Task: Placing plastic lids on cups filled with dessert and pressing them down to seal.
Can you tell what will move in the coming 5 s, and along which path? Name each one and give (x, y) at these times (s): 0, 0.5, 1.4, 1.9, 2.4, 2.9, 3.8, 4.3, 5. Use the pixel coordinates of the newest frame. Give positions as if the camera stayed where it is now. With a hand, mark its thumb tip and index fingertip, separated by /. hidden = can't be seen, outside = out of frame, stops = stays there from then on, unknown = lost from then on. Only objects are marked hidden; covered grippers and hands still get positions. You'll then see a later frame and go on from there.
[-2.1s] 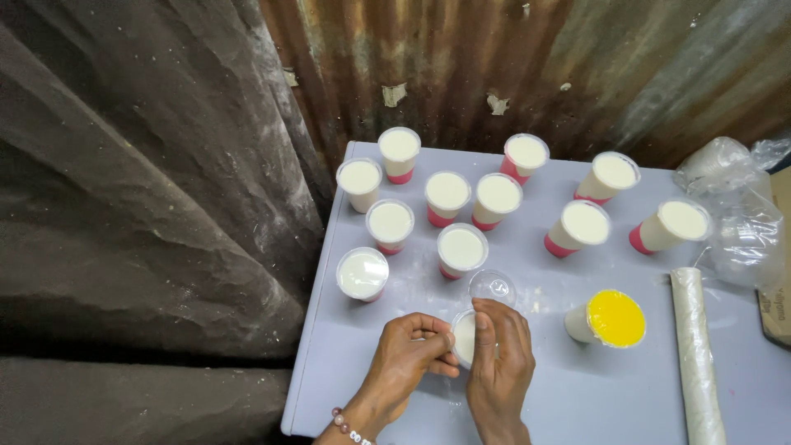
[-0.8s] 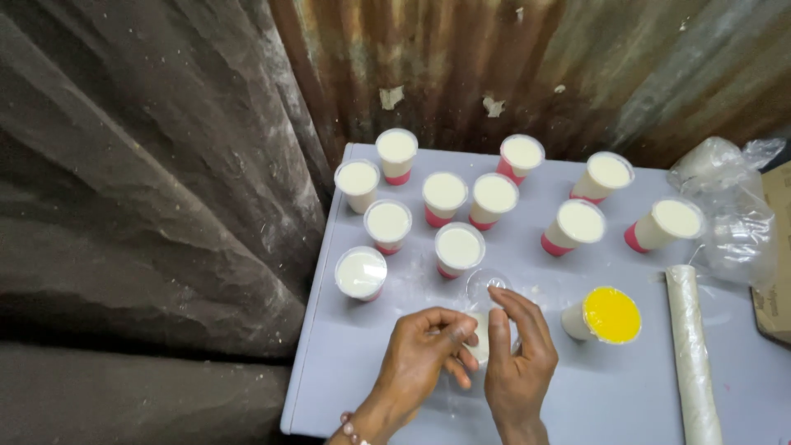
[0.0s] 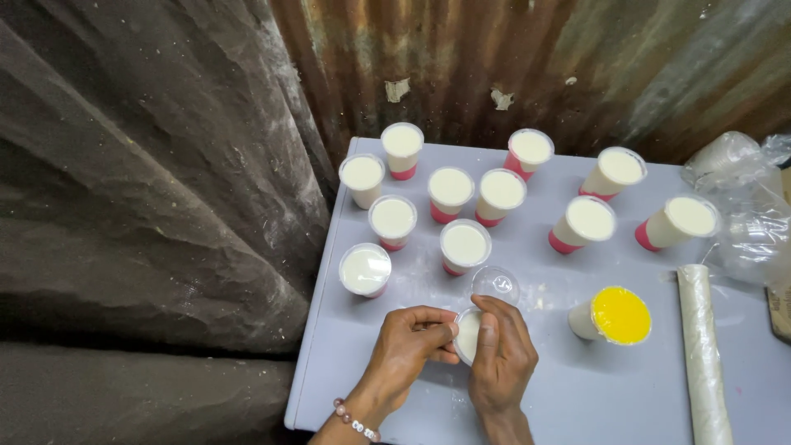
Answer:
dessert cup with white and pink layers: (468, 337) (467, 330) (467, 327) (472, 333) (481, 340) stops
clear plastic lid: (470, 335) (468, 330) (467, 326) (471, 330) (479, 337) (483, 338) stops
left hand: (456, 324)/(461, 320) (452, 341)/(456, 319) (458, 338)/(460, 320) (454, 342)/(473, 300) (459, 354)/(461, 324) (456, 320)/(461, 325) (461, 331)/(469, 332) (469, 329)/(472, 341) (471, 326)/(471, 336)
right hand: (494, 320)/(476, 300) (490, 318)/(477, 300) (487, 316)/(474, 302) (496, 318)/(476, 297) (516, 312)/(500, 306) (518, 320)/(498, 310) (517, 332)/(497, 309) (511, 330)/(483, 310) (511, 325)/(489, 306)

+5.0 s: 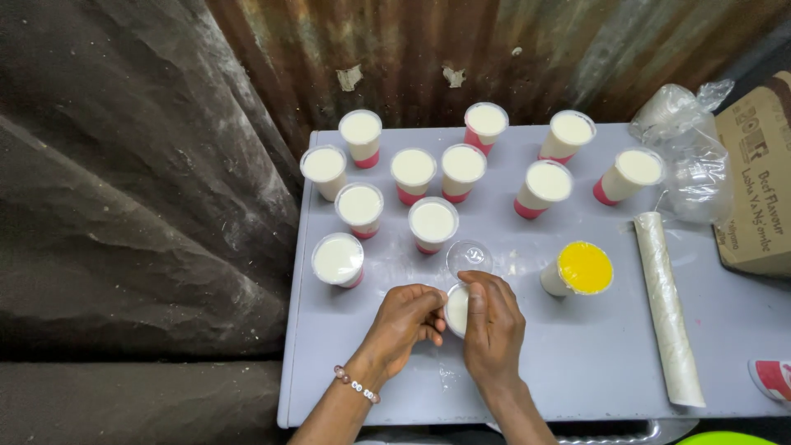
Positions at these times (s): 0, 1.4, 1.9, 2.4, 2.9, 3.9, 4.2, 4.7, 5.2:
dessert cup with white and pink layers: (459, 313) (511, 321) (631, 330) stops
clear plastic lid: (460, 310) (513, 321) (641, 330) stops
dessert cup with white and pink layers: (339, 261) (339, 261) (339, 261) (339, 261) (365, 270) (455, 307) (452, 307) stops
left hand: (446, 298)/(447, 308) (437, 309)/(441, 320) (406, 317)/(413, 311) (357, 286)/(295, 240) (384, 289)/(336, 243) (423, 314)/(432, 296) (432, 310)/(436, 292) stops
right hand: (482, 290)/(461, 276) (486, 336)/(515, 288) (611, 328)/(673, 296) (453, 274)/(473, 234) (475, 302)/(497, 266) (433, 320)/(461, 275) (470, 283)/(452, 257) (464, 284)/(444, 276) (462, 283)/(441, 272)

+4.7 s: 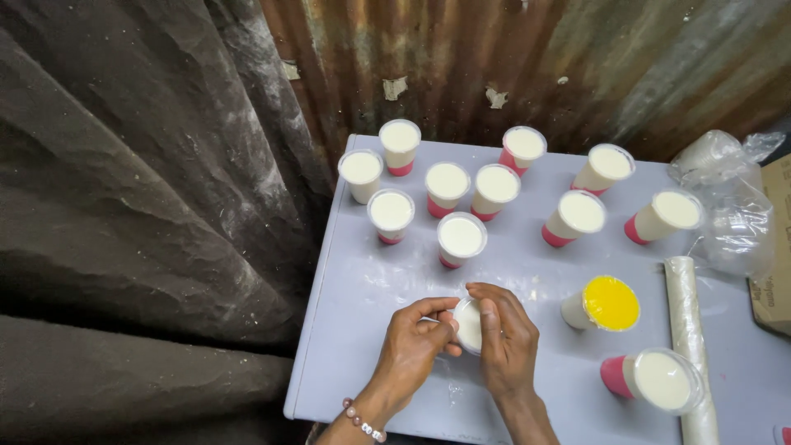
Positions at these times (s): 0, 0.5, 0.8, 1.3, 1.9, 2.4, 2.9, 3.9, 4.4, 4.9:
left hand: (453, 326)/(462, 304) (452, 321)/(459, 305) (456, 327)/(461, 301) (455, 315)/(463, 302) (454, 318)/(460, 301) (456, 317)/(459, 300) (458, 347)/(452, 321) (465, 345)/(456, 327) (453, 319)/(449, 310) (450, 319)/(451, 310)
right hand: (490, 303)/(469, 293) (489, 302)/(467, 288) (492, 305)/(468, 292) (479, 302)/(463, 289) (478, 298)/(460, 294) (474, 298)/(458, 295) (474, 298)/(458, 294) (481, 301)/(461, 291) (492, 299)/(482, 291) (503, 293)/(478, 281)

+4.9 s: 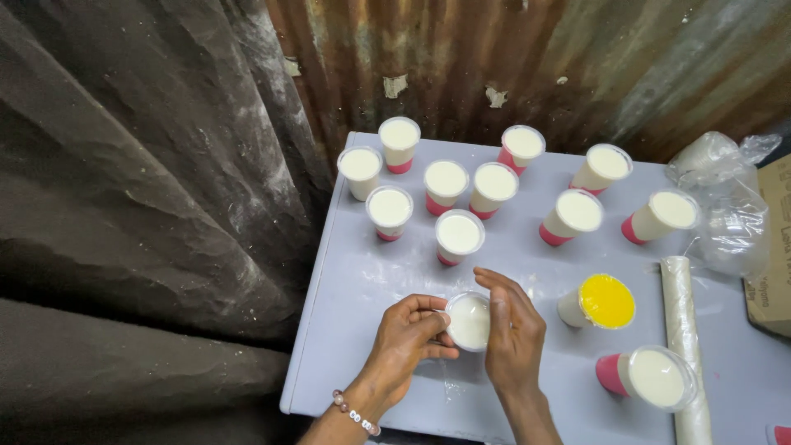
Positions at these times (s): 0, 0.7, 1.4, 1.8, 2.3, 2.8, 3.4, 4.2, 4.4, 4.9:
dessert cup with white and pink layers: (468, 323) (457, 321) (454, 320) (452, 320) (453, 320) (466, 326) (467, 327) (471, 331) stops
left hand: (448, 316)/(449, 308) (443, 322)/(451, 308) (446, 321)/(451, 308) (447, 321)/(449, 310) (439, 326)/(458, 290) (447, 346)/(459, 296) (462, 353)/(453, 302) (451, 320)/(452, 332) (444, 326)/(455, 334) (453, 331)/(451, 336)
right hand: (501, 291)/(476, 280) (481, 297)/(463, 289) (475, 296)/(458, 290) (473, 296)/(457, 289) (475, 299)/(459, 282) (501, 315)/(487, 304) (504, 307)/(496, 306) (508, 327)/(505, 321) (503, 336)/(500, 327) (507, 325)/(503, 314)

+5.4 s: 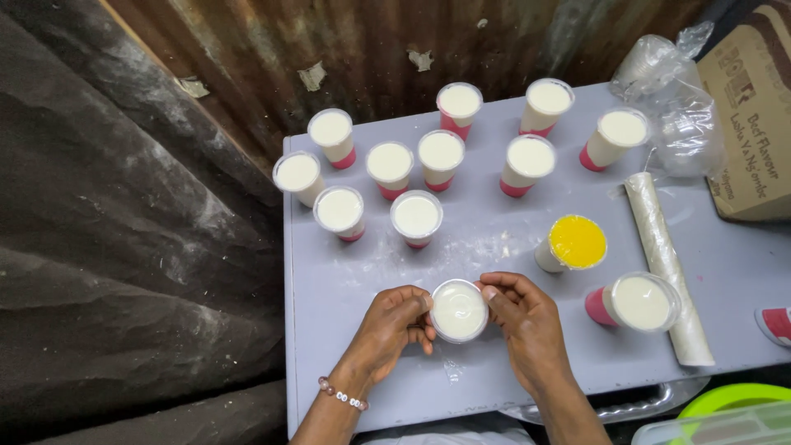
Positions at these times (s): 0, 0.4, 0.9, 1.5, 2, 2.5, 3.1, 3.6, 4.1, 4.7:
dessert cup with white and pink layers: (634, 303) (489, 316) (556, 308) (570, 314) stops
clear plastic lid: (645, 302) (491, 313) (559, 304) (576, 310) stops
dessert cup with white and pink layers: (459, 311) (492, 317) (559, 310) (570, 314) stops
left hand: (431, 304)/(435, 313) (464, 308)/(472, 299) (537, 318)/(543, 302) (428, 245)/(414, 188) (426, 239)/(410, 185) (420, 289)/(396, 217) (557, 91)/(639, 56) (388, 244)/(438, 230) (423, 272)/(430, 207) (440, 244)/(436, 230)
right hand: (486, 290)/(482, 278) (476, 339)/(487, 279) (552, 333)/(559, 276) (673, 167)/(731, 131) (650, 149)/(725, 118) (678, 129)/(755, 105) (573, 215)/(631, 107) (479, 308)/(484, 215) (465, 291)/(478, 206) (523, 232)/(491, 201)

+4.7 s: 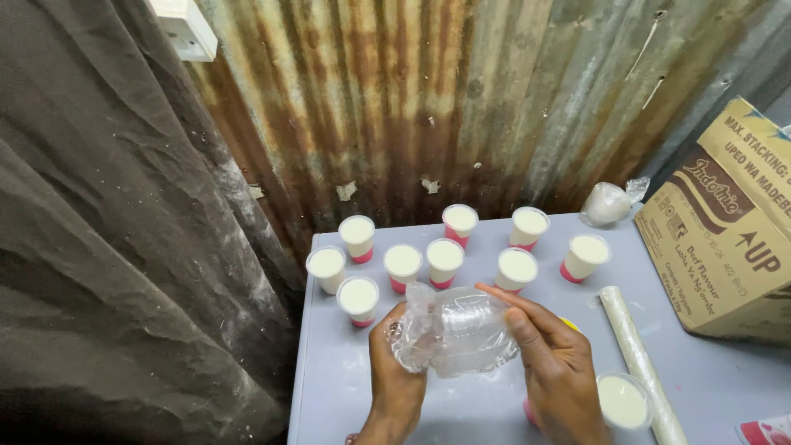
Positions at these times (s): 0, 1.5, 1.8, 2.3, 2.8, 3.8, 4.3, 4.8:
left hand: (447, 320)/(444, 310) (464, 338)/(464, 312) (469, 340)/(473, 316) (486, 345)/(469, 342) (475, 358)/(475, 332) (483, 350)/(473, 347) (462, 355)/(456, 339) (446, 328)/(454, 311)
right hand: (508, 312)/(486, 290) (531, 317)/(502, 291) (530, 310)/(495, 305) (550, 307)/(527, 310) (529, 299)/(566, 341) (582, 267)/(595, 326) (602, 256)/(601, 303) (498, 307)/(502, 316)

